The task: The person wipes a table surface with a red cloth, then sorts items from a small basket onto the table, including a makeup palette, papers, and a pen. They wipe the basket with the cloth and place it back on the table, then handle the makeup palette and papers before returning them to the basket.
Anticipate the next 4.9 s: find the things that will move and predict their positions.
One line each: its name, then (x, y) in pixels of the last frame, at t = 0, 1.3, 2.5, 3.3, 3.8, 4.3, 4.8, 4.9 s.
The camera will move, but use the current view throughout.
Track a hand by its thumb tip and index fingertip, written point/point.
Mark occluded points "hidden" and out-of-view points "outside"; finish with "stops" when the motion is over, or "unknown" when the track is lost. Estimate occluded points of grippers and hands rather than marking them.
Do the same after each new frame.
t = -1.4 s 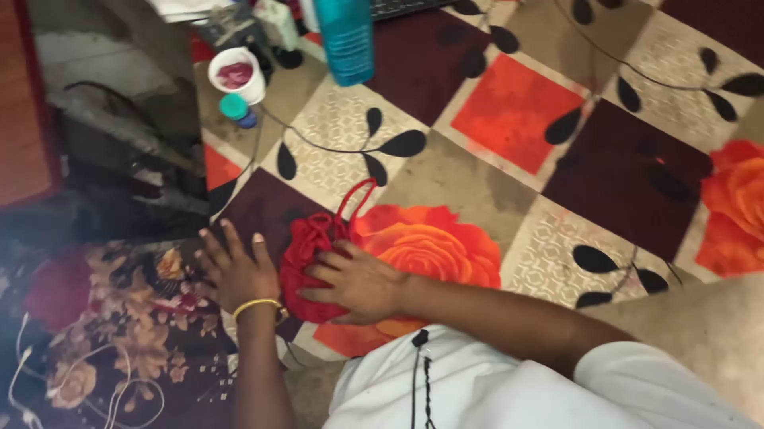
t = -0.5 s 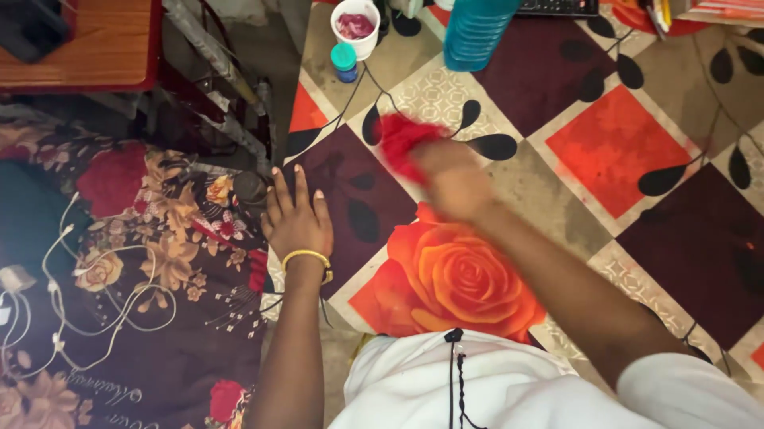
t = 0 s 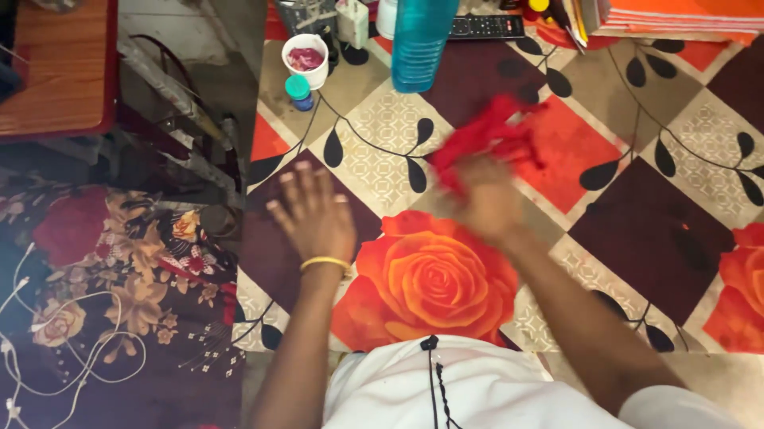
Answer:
red cloth: (487, 141) (591, 158) (695, 123) outside outside (714, 209) outside outside
left hand: (340, 198)/(319, 170) (381, 199)/(371, 165) (593, 154)/(573, 123) (625, 161)/(611, 125) (645, 174)/(636, 141) (678, 225)/(672, 187) (692, 217)/(691, 182) (689, 216)/(688, 182)
right hand: (446, 197)/(456, 166) (597, 199)/(619, 175) (658, 156)/(680, 124) (739, 168)/(762, 150) outside (706, 246)/(737, 210) outside outside

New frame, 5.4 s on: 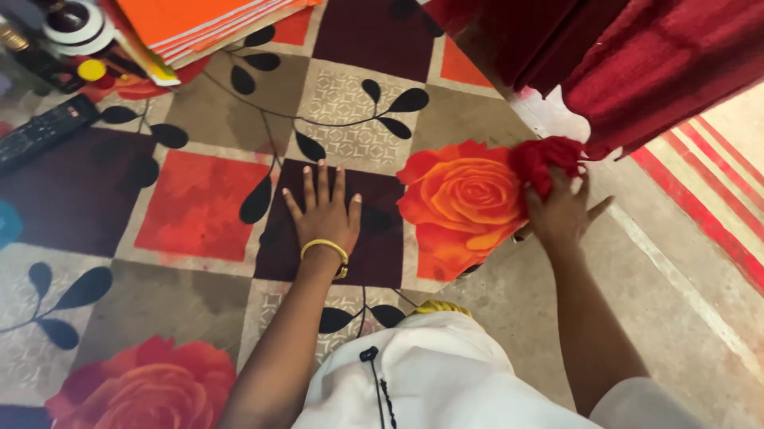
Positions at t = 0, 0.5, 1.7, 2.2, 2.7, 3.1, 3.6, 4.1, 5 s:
red cloth: (547, 163) (342, 181) (463, 19) (238, 99) (470, 27) (271, 136) (488, 82) (395, 161) (529, 167)
left hand: (355, 196)/(337, 165) (296, 191)/(256, 168) (245, 164)/(210, 148) (223, 150)/(187, 121) (215, 150)/(185, 126) (287, 176)/(253, 144) (278, 183)/(247, 158) (312, 209)/(284, 181) (346, 234)/(321, 201)
right hand: (526, 190)/(552, 166) (352, 240)/(339, 189) (441, 53)/(463, 33) (258, 143)/(228, 103) (467, 35)/(488, 23) (307, 203)/(281, 156) (482, 127)/(504, 96) (396, 209)/(390, 160) (528, 193)/(543, 164)

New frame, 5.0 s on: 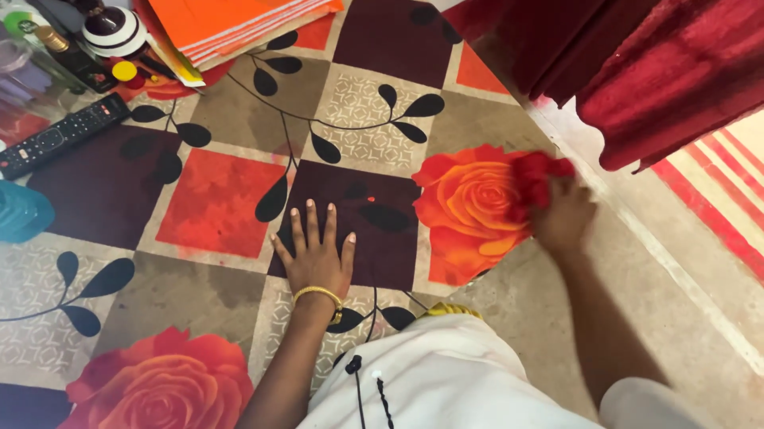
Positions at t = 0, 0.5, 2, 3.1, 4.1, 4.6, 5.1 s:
red cloth: (535, 181) (419, 238) (202, 288) (181, 208) (95, 269) (97, 231) outside
left hand: (352, 238)/(330, 205) (355, 258)/(333, 225) (117, 274)/(77, 265) (113, 292)/(65, 285) (58, 354)/(22, 335) outside outside
right hand: (534, 207)/(549, 178) (447, 266)/(428, 238) (248, 295)/(195, 293) (212, 215)/(185, 212) (141, 318)/(101, 295) (114, 271)/(86, 253) outside

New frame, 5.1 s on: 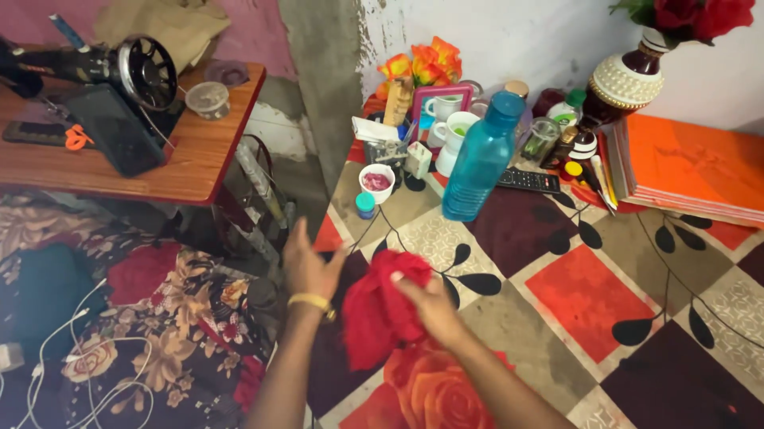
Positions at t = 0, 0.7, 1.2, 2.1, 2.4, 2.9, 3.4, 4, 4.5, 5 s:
red cloth: (384, 307) (411, 289) (406, 275) stops
small grey basket: (383, 150) (386, 115) (504, 277) (540, 316) stops
beige comb: (399, 101) (389, 78) (529, 240) (648, 381) stops
folded white paper: (375, 130) (364, 108) (485, 254) (596, 273) (592, 260) stops
makeup palette: hidden hidden hidden (524, 294) (583, 287) (588, 296) (626, 292) stops
white paper receipt: hidden hidden hidden hidden hidden (493, 284) (550, 229) (539, 272) (543, 271) (547, 271)
crumpled newspaper packet: hidden hidden hidden (529, 321) (529, 321) (529, 321) (529, 321) (527, 317) (528, 295) (669, 338)
left hand: (347, 246)/(300, 219) (405, 132)/(370, 93) (508, 306)/(504, 246) (529, 310)/(518, 274) (593, 301)/(596, 279) (501, 300)/(508, 287) (561, 276)/(557, 259) (517, 289)/(513, 288) (499, 271)/(503, 263) (638, 314)/(640, 299)
right hand: (397, 278)/(390, 277) (420, 292)/(436, 258) (522, 266)/(568, 220) (603, 320)/(664, 281) (577, 322)/(604, 265) (558, 301)/(557, 285) (602, 262)/(599, 249) (569, 291)/(566, 273) (544, 299)/(538, 273) (697, 356)/(692, 340)

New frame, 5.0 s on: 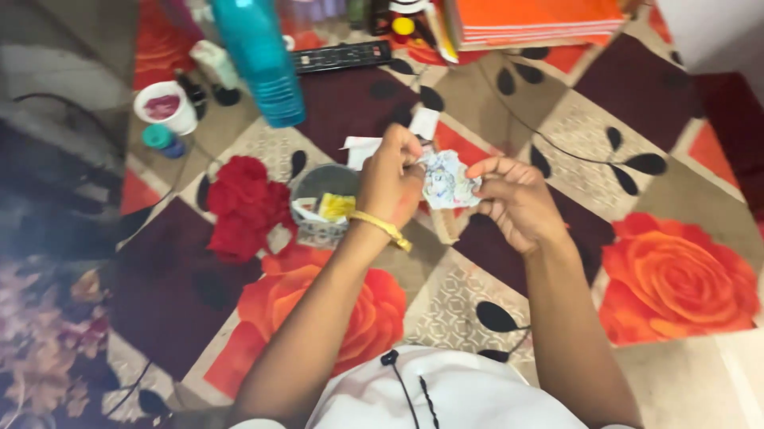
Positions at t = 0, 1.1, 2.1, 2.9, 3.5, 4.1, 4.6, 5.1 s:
crumpled newspaper packet: (448, 180) (432, 213) (425, 204) (420, 187) (425, 195) (413, 177) (418, 170) (418, 179)
left hand: (419, 166)/(413, 151) (422, 207)/(420, 207) (413, 233)/(408, 178) (403, 210)/(393, 174) (409, 219)/(399, 179) (407, 212)/(394, 166) (407, 211)/(402, 162) (406, 207)/(397, 161)
right hand: (477, 187)/(472, 173) (450, 206)/(457, 192) (437, 207)/(437, 205) (551, 135)/(498, 119) (451, 184)/(446, 179) (423, 191)/(424, 186) (418, 196)/(422, 189) (445, 174)/(439, 174)

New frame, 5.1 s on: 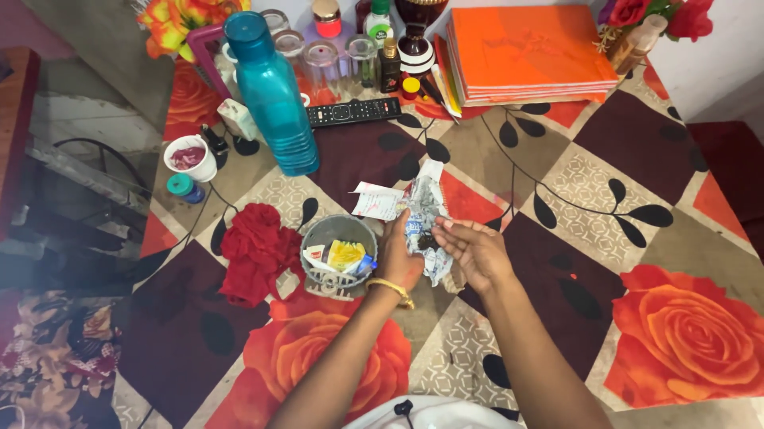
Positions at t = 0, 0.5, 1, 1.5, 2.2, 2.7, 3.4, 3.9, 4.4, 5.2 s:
right hand: (453, 223)/(448, 223) (473, 222)/(454, 213) (458, 224)/(446, 215) (436, 242)/(431, 237) (454, 220)/(449, 212) (474, 219)/(451, 209) (435, 241)/(433, 237) (432, 236)/(433, 232) (465, 225)/(447, 219) (448, 228)/(459, 211)

